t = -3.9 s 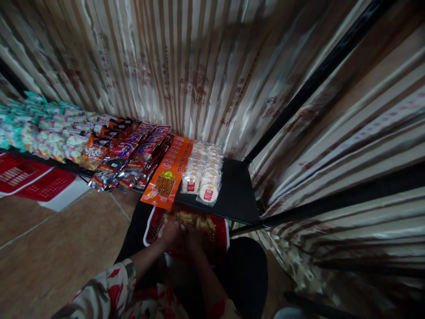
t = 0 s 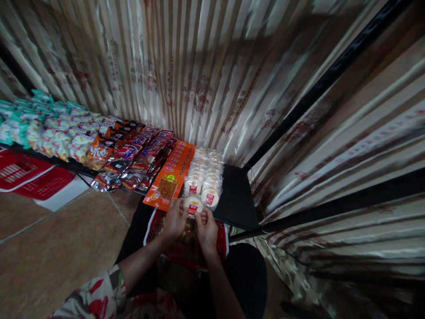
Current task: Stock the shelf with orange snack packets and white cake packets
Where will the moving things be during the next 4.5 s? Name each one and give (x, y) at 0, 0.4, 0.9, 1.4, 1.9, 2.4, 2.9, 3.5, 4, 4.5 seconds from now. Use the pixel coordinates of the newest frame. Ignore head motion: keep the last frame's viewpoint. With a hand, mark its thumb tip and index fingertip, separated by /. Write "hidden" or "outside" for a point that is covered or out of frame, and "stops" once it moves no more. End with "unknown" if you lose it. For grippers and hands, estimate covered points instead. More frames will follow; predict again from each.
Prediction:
white round cake packet with red label: (193, 207) (193, 197) (192, 195) stops
left hand: (185, 207)/(186, 201) (185, 203)/(186, 190) (187, 208)/(189, 195) (188, 212)/(191, 197) (188, 213)/(191, 197) (188, 213)/(192, 196) (189, 213)/(192, 196) (189, 214)/(194, 198) (177, 212)/(184, 206) (175, 208)/(182, 204)
right hand: (198, 212)/(200, 209) (197, 203)/(201, 203) (196, 201)/(199, 201) (196, 202)/(198, 201) (205, 205)/(208, 197) (204, 197)/(213, 187) (204, 197)/(212, 188) (202, 197)/(212, 188) (211, 204)/(217, 196) (210, 203)/(219, 196)

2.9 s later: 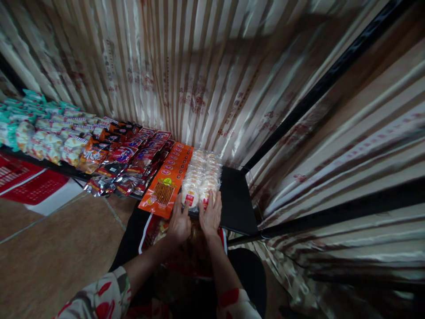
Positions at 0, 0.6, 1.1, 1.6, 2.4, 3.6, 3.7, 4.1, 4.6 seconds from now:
left hand: (186, 218)/(190, 200) (186, 219)/(192, 202) (174, 217)/(182, 211) (171, 213)/(179, 209) (187, 177)/(193, 176) (185, 165)/(191, 163) (185, 166)/(191, 164) (180, 166)/(187, 164) (76, 175)/(77, 176)
right hand: (202, 201)/(210, 191) (200, 202)/(210, 191) (209, 209)/(215, 200) (208, 207)/(218, 200) (228, 193)/(228, 187) (211, 169)/(210, 166) (211, 171)/(209, 169) (212, 173)/(211, 171) (149, 163)/(146, 159)

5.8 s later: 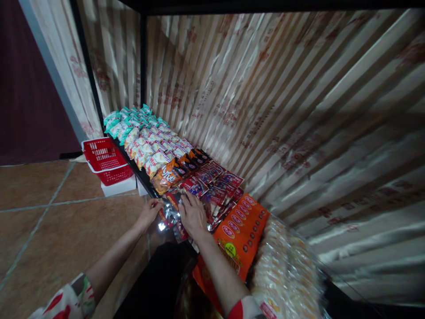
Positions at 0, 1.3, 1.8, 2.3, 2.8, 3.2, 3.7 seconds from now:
left hand: (165, 201)/(163, 204) (151, 211)/(153, 209) (161, 247)/(163, 240) (208, 232)/(209, 218) (209, 225)/(211, 211) (208, 226)/(210, 212) (214, 233)/(215, 218)
right hand: (181, 205)/(180, 195) (209, 211)/(206, 201) (249, 259)/(243, 243) (247, 264)/(240, 247) (246, 262)/(239, 248) (257, 271)/(249, 256) (292, 311)/(280, 288)

